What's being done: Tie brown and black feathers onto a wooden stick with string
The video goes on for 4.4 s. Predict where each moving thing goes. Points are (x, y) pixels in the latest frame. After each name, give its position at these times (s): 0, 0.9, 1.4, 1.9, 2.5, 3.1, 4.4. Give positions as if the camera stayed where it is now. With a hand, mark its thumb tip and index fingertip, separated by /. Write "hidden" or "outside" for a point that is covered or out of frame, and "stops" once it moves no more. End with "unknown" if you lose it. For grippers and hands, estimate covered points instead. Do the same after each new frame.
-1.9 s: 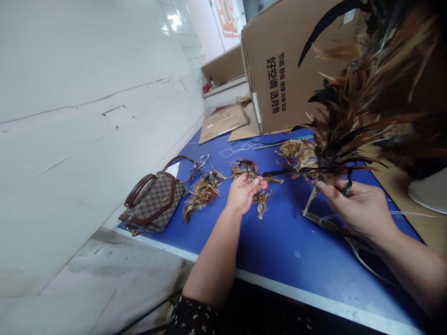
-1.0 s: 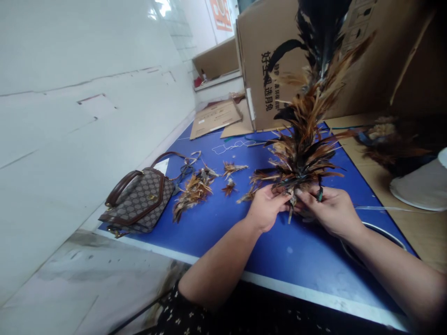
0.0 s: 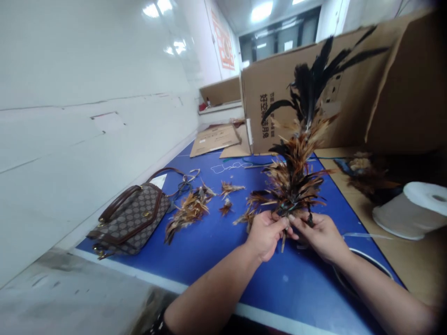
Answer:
feather duster on wooden stick: (298, 154) (317, 155) (322, 151) (328, 151) (323, 144) (326, 143) (325, 140)
white string: (363, 235) (365, 237) (365, 235) (368, 238) (362, 236) (361, 237) (354, 236)
left hand: (294, 220)/(285, 221) (296, 220)/(288, 223) (291, 221)/(292, 228) (295, 225)/(296, 229) (294, 223)/(287, 225) (291, 220)/(282, 221) unknown
right hand: (290, 219)/(291, 232) (291, 219)/(298, 230) (295, 220)/(293, 223) (296, 222)/(291, 220) (291, 220)/(286, 216) (289, 214)/(294, 215) (285, 216)/(285, 221)

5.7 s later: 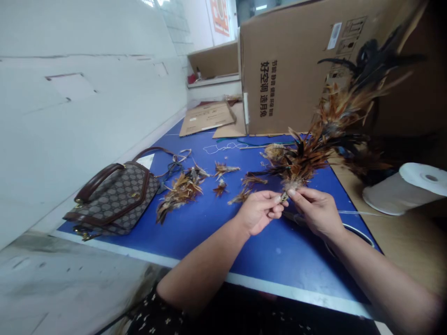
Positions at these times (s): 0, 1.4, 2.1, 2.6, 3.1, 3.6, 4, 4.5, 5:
feather duster on wooden stick: (328, 128) (336, 127) (325, 115) (323, 105) (326, 103) (331, 109) (341, 105) (315, 99) (286, 112)
left hand: (285, 198)/(282, 200) (285, 199)/(287, 199) (287, 197)/(283, 200) (287, 196)/(281, 202) (289, 198)/(284, 197) (289, 200)/(288, 201) (289, 205)/(287, 207) (288, 199)/(280, 202) (282, 191)/(282, 188)
right hand: (289, 193)/(288, 201) (287, 190)/(288, 199) (284, 193)/(286, 203) (285, 197)/(279, 198) (291, 196)/(283, 204) (291, 202)/(283, 212) (289, 205)/(283, 213) (286, 197)/(288, 210) (281, 203)/(287, 215)

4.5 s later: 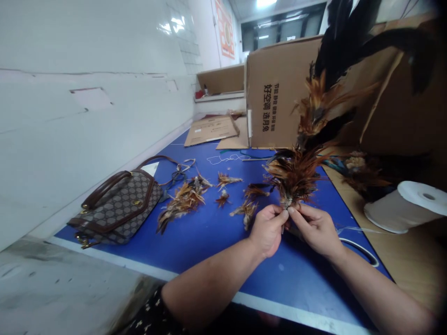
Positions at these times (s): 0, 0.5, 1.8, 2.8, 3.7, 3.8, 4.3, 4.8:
feather duster on wooden stick: (314, 121) (288, 131) (271, 138) (284, 140) (281, 144) (293, 136) (277, 139) (285, 136)
left hand: (291, 212)/(283, 215) (284, 204)/(285, 202) (283, 204)/(281, 210) (288, 209)/(285, 207) (286, 205)/(279, 199) (284, 204)/(276, 196) (290, 206)/(289, 207) (288, 208)/(286, 208)

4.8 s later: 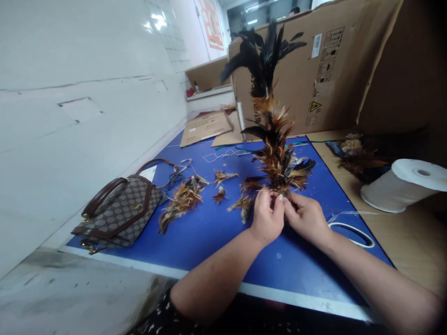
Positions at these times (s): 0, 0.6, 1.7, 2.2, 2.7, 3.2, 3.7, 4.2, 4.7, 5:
feather duster on wooden stick: (272, 126) (277, 131) (309, 109) (314, 111) (299, 114) (292, 113) (291, 111) (297, 115) (307, 114) (299, 113)
left hand: (281, 198)/(279, 198) (281, 193)/(276, 195) (287, 203)/(285, 192) (291, 209)/(294, 215) (290, 207)/(288, 215) (288, 205)/(287, 211) (293, 209)/(285, 214) (295, 211)/(282, 214) (293, 208)/(281, 212) (293, 213)/(293, 222)
right hand: (282, 199)/(288, 212) (280, 200)/(279, 209) (289, 198)/(289, 206) (292, 198)/(292, 206) (288, 195)/(291, 206) (287, 195)/(287, 207) (287, 197)/(294, 214) (290, 198)/(298, 213) (283, 200)/(289, 209) (287, 202)/(286, 207)

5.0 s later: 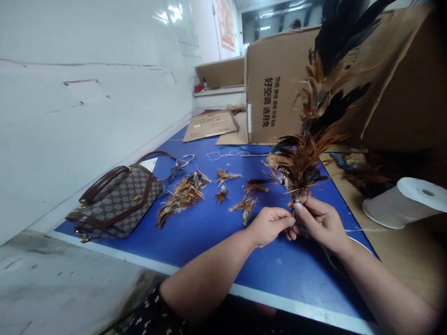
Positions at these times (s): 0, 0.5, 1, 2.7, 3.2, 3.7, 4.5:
feather duster on wooden stick: (316, 121) (312, 118) (330, 125) (270, 121) (281, 110) (292, 112) (316, 153)
white-handled scissors: (339, 251) (339, 251) (339, 251) (375, 258) (363, 240) (370, 247) (370, 247)
white string: (361, 230) (363, 230) (359, 225) (306, 205) (302, 209) (365, 231) (365, 231)
left hand: (299, 219)/(297, 229) (299, 220)/(293, 225) (297, 220)/(288, 212) (264, 190)/(258, 188) (272, 194)/(269, 195) (273, 195)/(277, 192) (285, 201)/(290, 203)
right hand: (295, 208)/(293, 213) (294, 208)/(293, 214) (291, 209)/(292, 217) (406, 293)/(396, 270) (360, 247)/(355, 243) (273, 197)/(270, 201) (285, 199)/(285, 200)

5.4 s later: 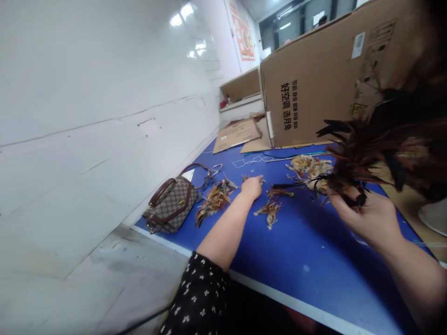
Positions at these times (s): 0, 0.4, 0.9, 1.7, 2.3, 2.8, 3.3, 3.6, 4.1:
feather duster on wooden stick: (377, 140) (385, 132) (375, 123) (358, 139) (331, 136) (331, 138) (321, 134) (303, 135) (311, 134)
small brown feather tuft: (261, 181) (258, 182) (295, 196) (287, 197) (286, 197) (285, 197) (283, 197) stops
left hand: (262, 183)/(263, 177) (262, 186)/(264, 187) (296, 201)/(297, 196) (295, 208)/(288, 203) (304, 215)/(300, 217) (304, 216)/(300, 219) (303, 217)/(302, 219) (304, 216)/(299, 219) (297, 209)/(299, 214)
right hand: (332, 193)/(334, 198) (332, 192)/(329, 195) (319, 197)/(323, 210) (307, 203)/(305, 209) (304, 205)/(304, 217) (302, 209)/(301, 217) (300, 208)/(302, 221) (297, 207)/(299, 216) (304, 203)/(304, 206)

